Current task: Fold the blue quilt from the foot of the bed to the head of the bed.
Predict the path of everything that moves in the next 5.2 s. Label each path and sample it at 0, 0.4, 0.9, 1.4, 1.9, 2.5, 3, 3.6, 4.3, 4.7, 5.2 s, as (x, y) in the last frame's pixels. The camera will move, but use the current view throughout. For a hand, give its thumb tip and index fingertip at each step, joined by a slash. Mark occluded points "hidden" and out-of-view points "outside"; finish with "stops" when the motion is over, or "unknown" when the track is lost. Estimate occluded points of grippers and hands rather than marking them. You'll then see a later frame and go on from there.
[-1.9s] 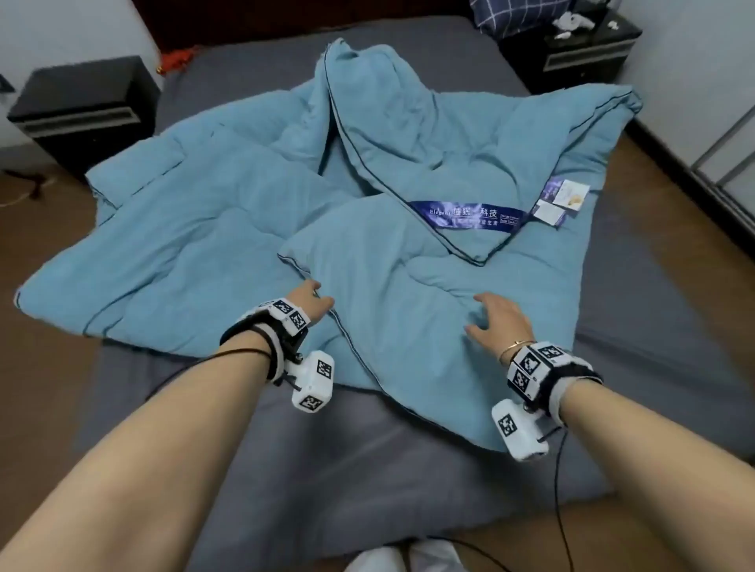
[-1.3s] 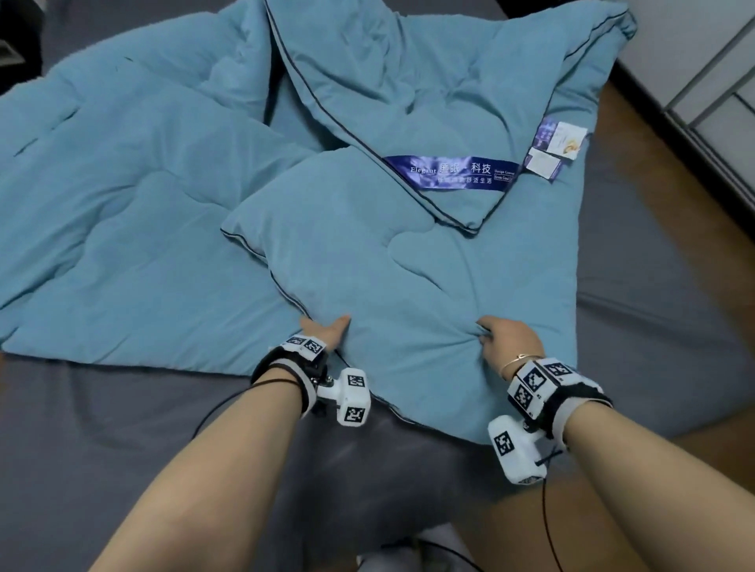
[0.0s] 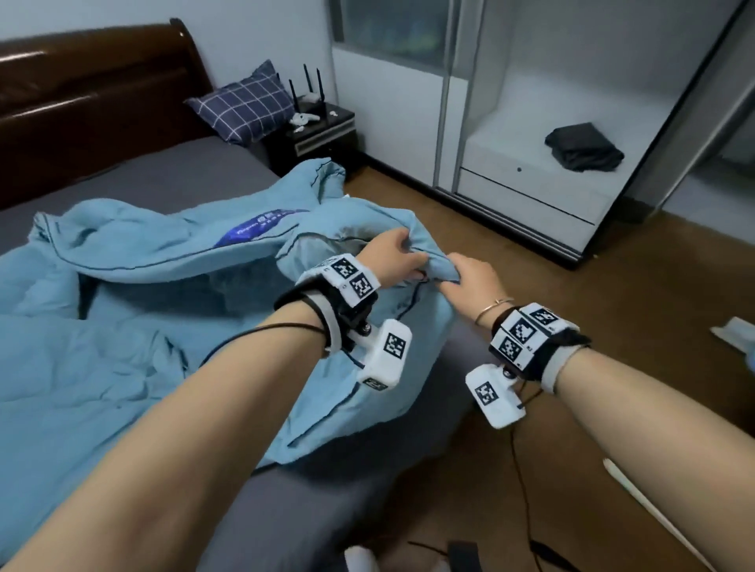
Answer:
blue quilt: (201, 307) (291, 253) (408, 292) (338, 158) (338, 158) (338, 158) (338, 158) (338, 158) (284, 213) (275, 208) (248, 89)
left hand: (431, 255)/(420, 257) (472, 224)/(481, 171) (536, 184)/(535, 177) (613, 260)/(611, 251) (570, 194)/(563, 197) (450, 133)/(451, 136) (367, 155)/(363, 158) (343, 214)/(335, 230) (318, 271)/(325, 291) (293, 263)/(301, 282) (218, 88)/(218, 88)
right hand: (441, 282)/(442, 274) (564, 279)/(555, 276) (578, 273)/(570, 275) (679, 316)/(669, 323) (664, 225)/(646, 228) (506, 127)/(500, 133) (417, 126)/(411, 130) (349, 147)/(340, 151) (306, 225)/(283, 229) (310, 223)/(290, 230) (244, 108)/(223, 102)

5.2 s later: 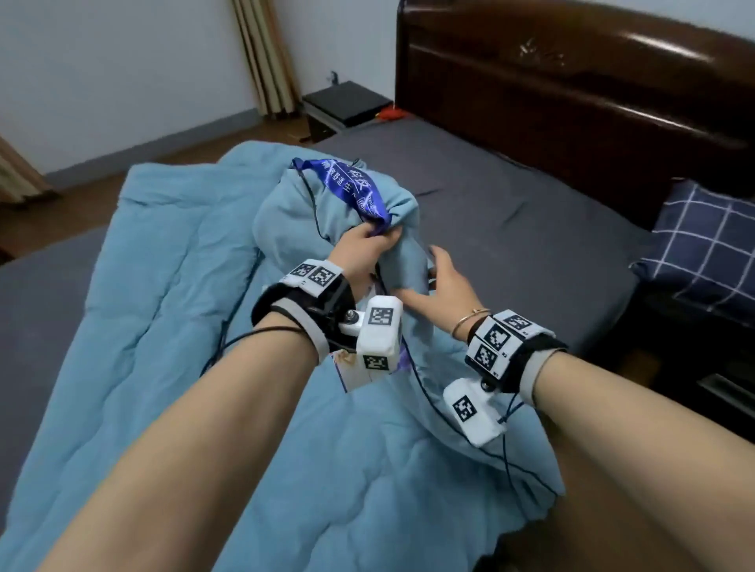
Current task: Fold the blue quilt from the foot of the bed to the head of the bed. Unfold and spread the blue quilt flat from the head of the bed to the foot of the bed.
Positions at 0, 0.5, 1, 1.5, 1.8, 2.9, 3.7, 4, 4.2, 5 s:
blue quilt: (242, 301) (551, 228) (659, 179) (245, 341) stops
left hand: (402, 233)/(406, 233) outside outside outside (694, 212)/(696, 209) unknown
right hand: (394, 291)/(426, 250) (750, 236)/(743, 228) outside outside outside/(742, 214) outside outside outside outside outside

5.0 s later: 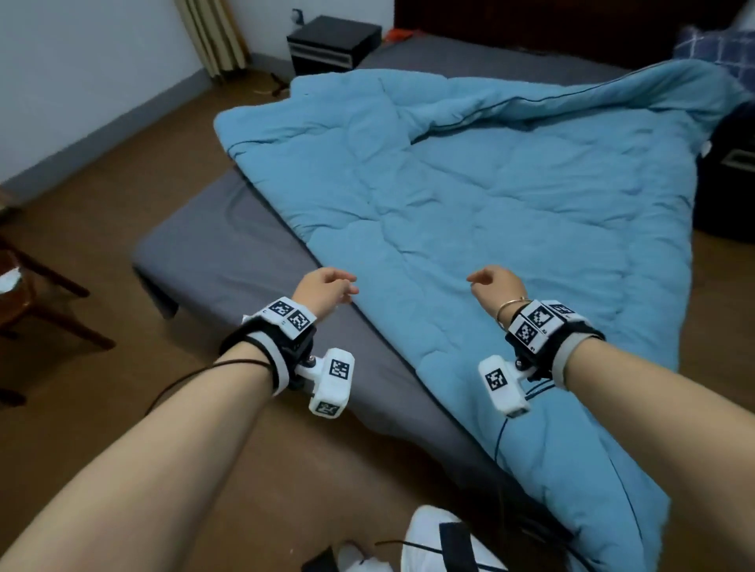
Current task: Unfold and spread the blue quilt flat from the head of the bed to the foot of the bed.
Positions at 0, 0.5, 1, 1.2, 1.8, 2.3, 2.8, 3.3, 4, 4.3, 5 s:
blue quilt: (495, 212) (495, 212) (495, 212) (446, 198) (419, 147) (323, 193) (192, 197) (195, 193) (88, 160) (93, 163) (69, 154)
left hand: (344, 281)/(354, 274) (421, 251)/(428, 250) (410, 259)/(415, 259) (409, 251)/(413, 243) (381, 197)/(401, 198) (238, 268)/(233, 259) (177, 280)/(205, 282) (191, 229)/(208, 232) (98, 255)/(116, 253) (108, 252)/(133, 255) (64, 219)/(81, 215)
right hand: (478, 287)/(468, 281) (515, 280)/(515, 278) (470, 274)/(497, 276) (459, 270)/(466, 260) (430, 255)/(420, 250) (306, 311)/(313, 297) (207, 317)/(216, 309) (204, 313)/(192, 321) (124, 277)/(146, 259) (123, 290)/(130, 289) (122, 264)/(140, 252)

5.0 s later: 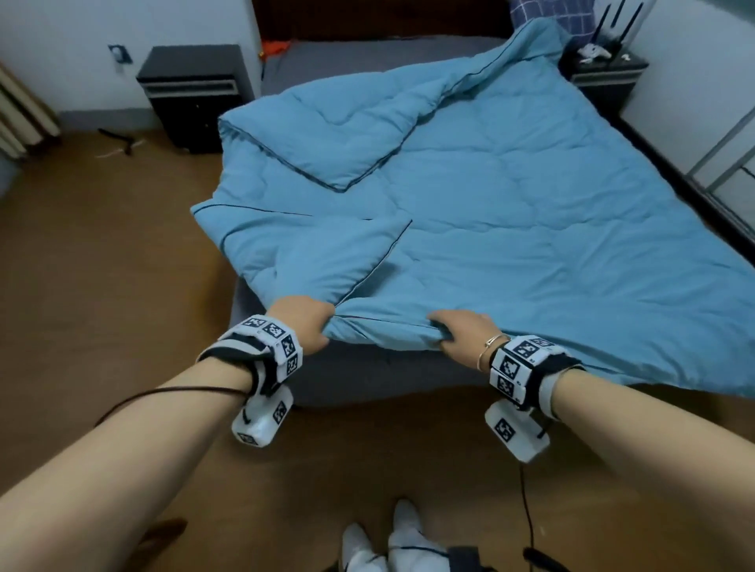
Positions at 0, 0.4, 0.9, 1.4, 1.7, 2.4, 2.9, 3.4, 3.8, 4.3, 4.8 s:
blue quilt: (472, 212) (459, 229) (434, 223) (434, 223) (434, 223) (406, 220) (351, 230) (432, 216) stops
left hand: (328, 336)/(328, 323) (340, 381)/(341, 375) (303, 342)/(306, 341) (251, 275)/(263, 277) (271, 262)/(280, 264) (249, 262)/(251, 222) (51, 363)/(72, 362) (55, 294)/(80, 295) (94, 209)/(115, 213) (92, 128)/(110, 136) (123, 73)/(139, 80)
right hand: (440, 339)/(428, 320) (391, 376)/(385, 376) (395, 327)/(394, 327) (369, 292)/(377, 289) (378, 277)/(407, 267) (285, 254)/(297, 248) (75, 371)/(87, 358) (147, 285)/(149, 280) (202, 204)/(188, 201) (184, 145)/(175, 141) (197, 96)/(188, 93)

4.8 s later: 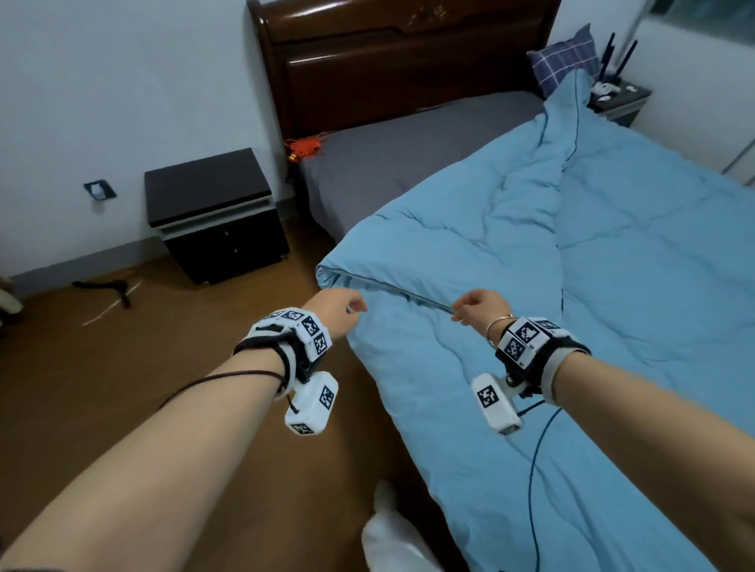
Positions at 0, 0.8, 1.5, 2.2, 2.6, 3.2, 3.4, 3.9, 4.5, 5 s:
blue quilt: (572, 289) (572, 289) (564, 305) (553, 204) (443, 135) (360, 93) (352, 95) (364, 106) (364, 106) (376, 170)
left hand: (351, 310)/(363, 309) (414, 218)/(418, 215) (458, 281)/(469, 269) (416, 150)/(413, 116) (301, 85)/(307, 57) (251, 72)/(257, 55) (249, 92)/(253, 77) (258, 74)/(268, 70) (302, 126)/(317, 117) (333, 188)/(343, 181)
right hand: (463, 311)/(450, 310) (508, 263)/(505, 265) (527, 308)/(563, 329) (413, 132)/(416, 131) (304, 70)/(311, 73) (254, 56)/(253, 55) (248, 72)/(251, 75) (274, 81)/(280, 89) (332, 153)/(341, 154) (339, 200)/(360, 203)

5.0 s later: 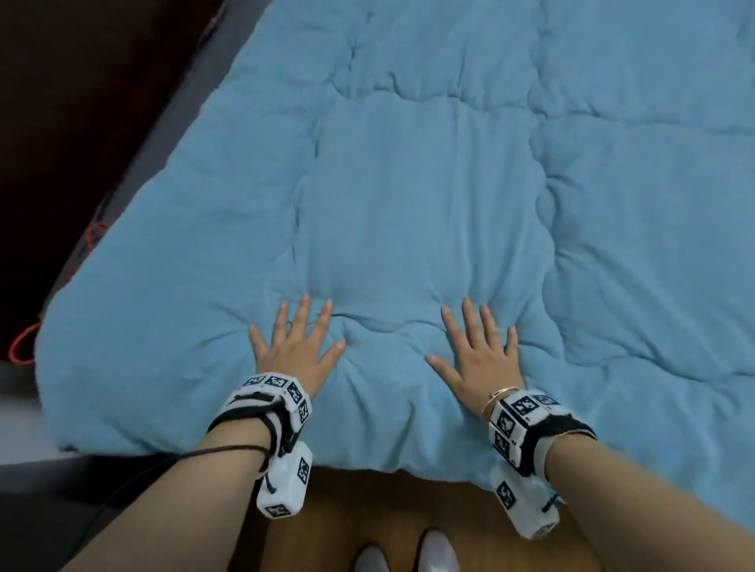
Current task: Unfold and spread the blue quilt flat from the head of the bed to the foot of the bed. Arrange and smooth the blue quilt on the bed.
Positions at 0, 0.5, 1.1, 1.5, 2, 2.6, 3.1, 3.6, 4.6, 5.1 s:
blue quilt: (448, 212) (483, 237) (539, 220) (631, 232) outside outside outside outside outside outside
left hand: (341, 339)/(328, 298) (416, 377)/(394, 317) (431, 383)/(406, 372) (626, 417)/(651, 345) outside/(719, 373) outside outside outside outside outside
right hand: (431, 358)/(445, 310) (504, 454)/(504, 377) (571, 431)/(566, 413) (747, 457)/outside outside outside outside outside outside outside

